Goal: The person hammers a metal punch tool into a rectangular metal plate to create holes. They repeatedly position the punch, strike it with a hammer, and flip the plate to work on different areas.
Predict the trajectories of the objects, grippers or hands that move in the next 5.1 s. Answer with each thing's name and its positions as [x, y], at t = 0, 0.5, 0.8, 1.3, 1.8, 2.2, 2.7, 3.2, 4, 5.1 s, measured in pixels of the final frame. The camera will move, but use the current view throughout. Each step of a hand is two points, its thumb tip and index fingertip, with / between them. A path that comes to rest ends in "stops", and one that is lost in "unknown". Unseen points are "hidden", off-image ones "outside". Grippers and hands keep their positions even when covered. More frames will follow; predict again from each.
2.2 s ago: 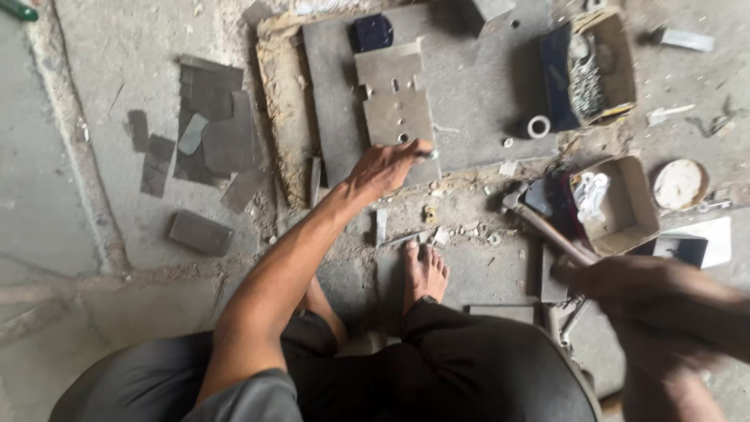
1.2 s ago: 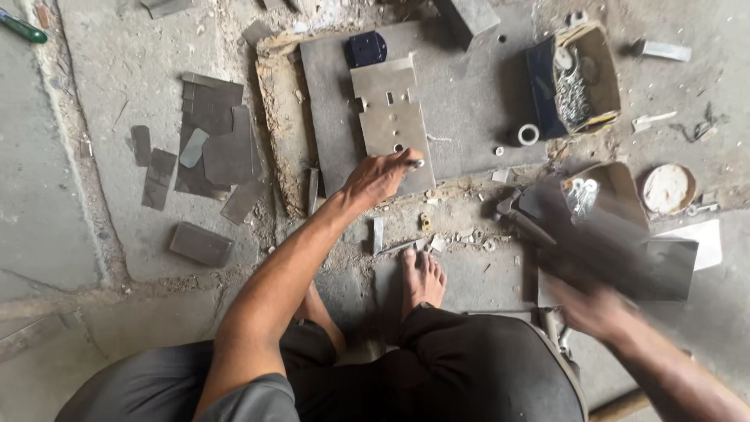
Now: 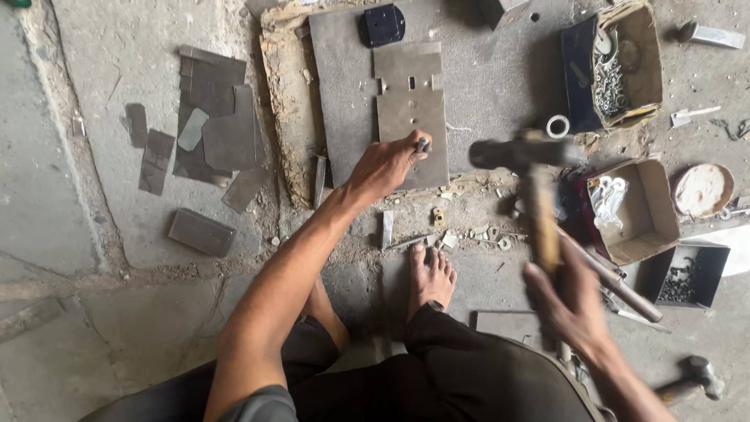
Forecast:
rectangular metal plate with holes: [411, 114] [411, 114] [405, 113] [386, 112] [332, 116] [326, 130] [308, 123] stops
steel punch: [422, 147] [390, 135] [376, 151] [349, 144] [423, 177] [483, 203] [456, 201] [305, 162] [316, 144] [397, 147]
ball-peen hammer with yellowish wooden handle: [539, 205] [529, 208] [504, 254] [471, 232] [426, 201] [426, 201] [426, 201] [426, 201] [426, 201] [628, 281]
left hand: [409, 149]/[419, 146] [390, 134]/[396, 133] [373, 138]/[380, 129] [360, 145]/[356, 131] [345, 141]/[316, 98] [350, 171]/[339, 96] [438, 215]/[446, 187] [331, 178]/[321, 179] [331, 141]/[313, 128] [384, 145]/[393, 139]
right hand: [527, 269]/[535, 252] [511, 262]/[517, 242] [502, 270]/[519, 244] [435, 202]/[440, 182] [478, 156]/[476, 120] [481, 200]/[482, 193] [468, 185]/[468, 182] [380, 145]/[379, 140] [394, 146]/[394, 141] [537, 253]/[538, 230]

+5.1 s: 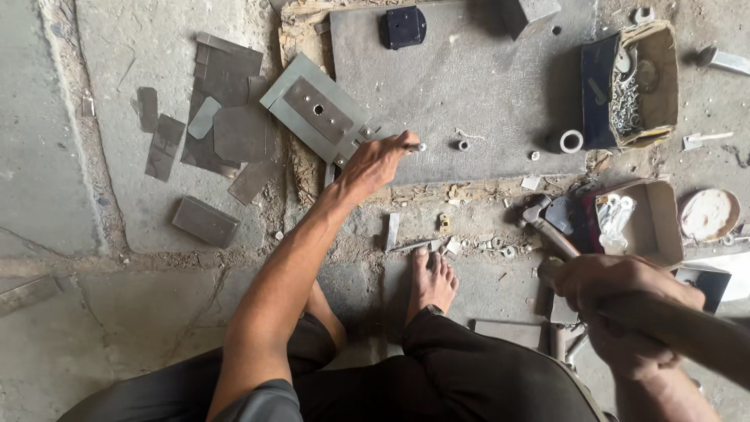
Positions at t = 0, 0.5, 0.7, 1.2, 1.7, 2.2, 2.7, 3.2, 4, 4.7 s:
steel punch: [414, 147] [408, 142] [388, 139] [405, 129] [357, 114] [360, 116] [382, 119] [396, 148] [374, 145] [265, 118]
ball-peen hammer with yellowish wooden handle: [680, 328] [680, 259] [472, 182] [491, 180] [435, 161] [436, 154] [473, 158] [490, 175] [467, 184] [492, 225]
left hand: [401, 143]/[411, 139] [395, 141]/[403, 141] [389, 139]/[394, 144] [406, 130]/[409, 127] [371, 115]/[373, 116] [377, 120]/[374, 118] [396, 122]/[395, 122] [391, 142]/[394, 143] [384, 141]/[391, 140] [289, 125]/[282, 130]
right hand: [553, 271]/[558, 249] [546, 275]/[548, 229] [508, 252]/[513, 192] [495, 233]/[518, 181] [455, 200]/[465, 161] [458, 197]/[467, 164] [480, 208]/[500, 174] [504, 234]/[528, 186] [491, 240]/[508, 189] [492, 270]/[509, 237]

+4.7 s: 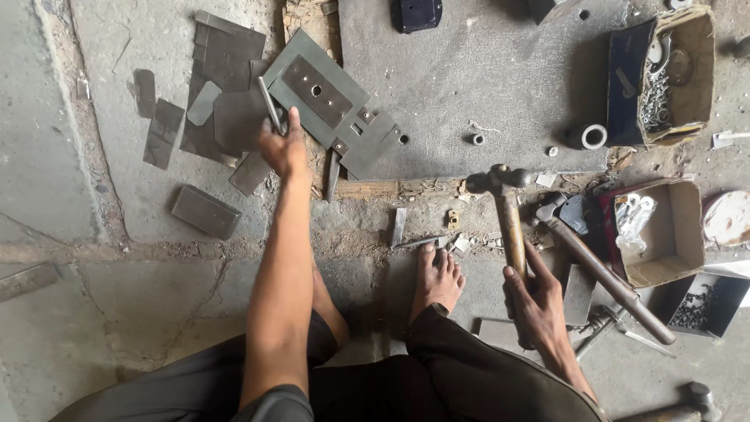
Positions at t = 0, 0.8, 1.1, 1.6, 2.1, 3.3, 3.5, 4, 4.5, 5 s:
rectangular metal plate with holes: [330, 103] [367, 109] [356, 111] [367, 64] [364, 71] [365, 63] stops
steel punch: [271, 105] [421, 127] [349, 144] [347, 84] [346, 94] [420, 123] [431, 123] [452, 108] [413, 128] [379, 81]
ball-peen hammer with yellowish wooden handle: [511, 232] [522, 235] [515, 232] [503, 227] [507, 225] [669, 232] [682, 281] [563, 165] [480, 185] [496, 161]
left hand: [296, 113]/[289, 118] [401, 107]/[412, 109] [383, 160]/[322, 139] [375, 124]/[329, 89] [377, 130]/[328, 93] [408, 122]/[416, 121] [426, 126]/[436, 115] [457, 126]/[469, 109] [417, 128]/[434, 116] [394, 93]/[389, 85]
right hand: [505, 273]/[524, 238] [511, 275]/[527, 244] [506, 271]/[520, 241] [494, 267]/[509, 235] [497, 265]/[515, 232] [564, 270]/[601, 240] [585, 261]/[591, 240] [572, 240]/[572, 209] [520, 246]/[528, 186] [499, 217]/[525, 171]

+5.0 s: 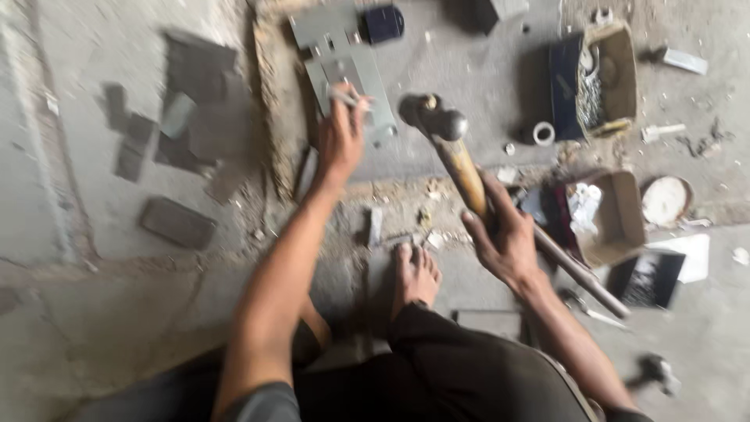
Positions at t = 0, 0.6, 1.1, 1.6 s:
steel punch: [350, 100] [354, 105] [369, 134] [378, 121]
ball-peen hammer with yellowish wooden handle: [459, 166] [430, 164] [452, 183] [494, 212]
left hand: [364, 110]/[359, 103] [364, 109]/[362, 101] [376, 140]/[374, 131] [387, 124]/[383, 120]
right hand: [466, 215]/[484, 173] [442, 202]/[451, 168] [453, 215]/[466, 190] [482, 245]/[491, 225]

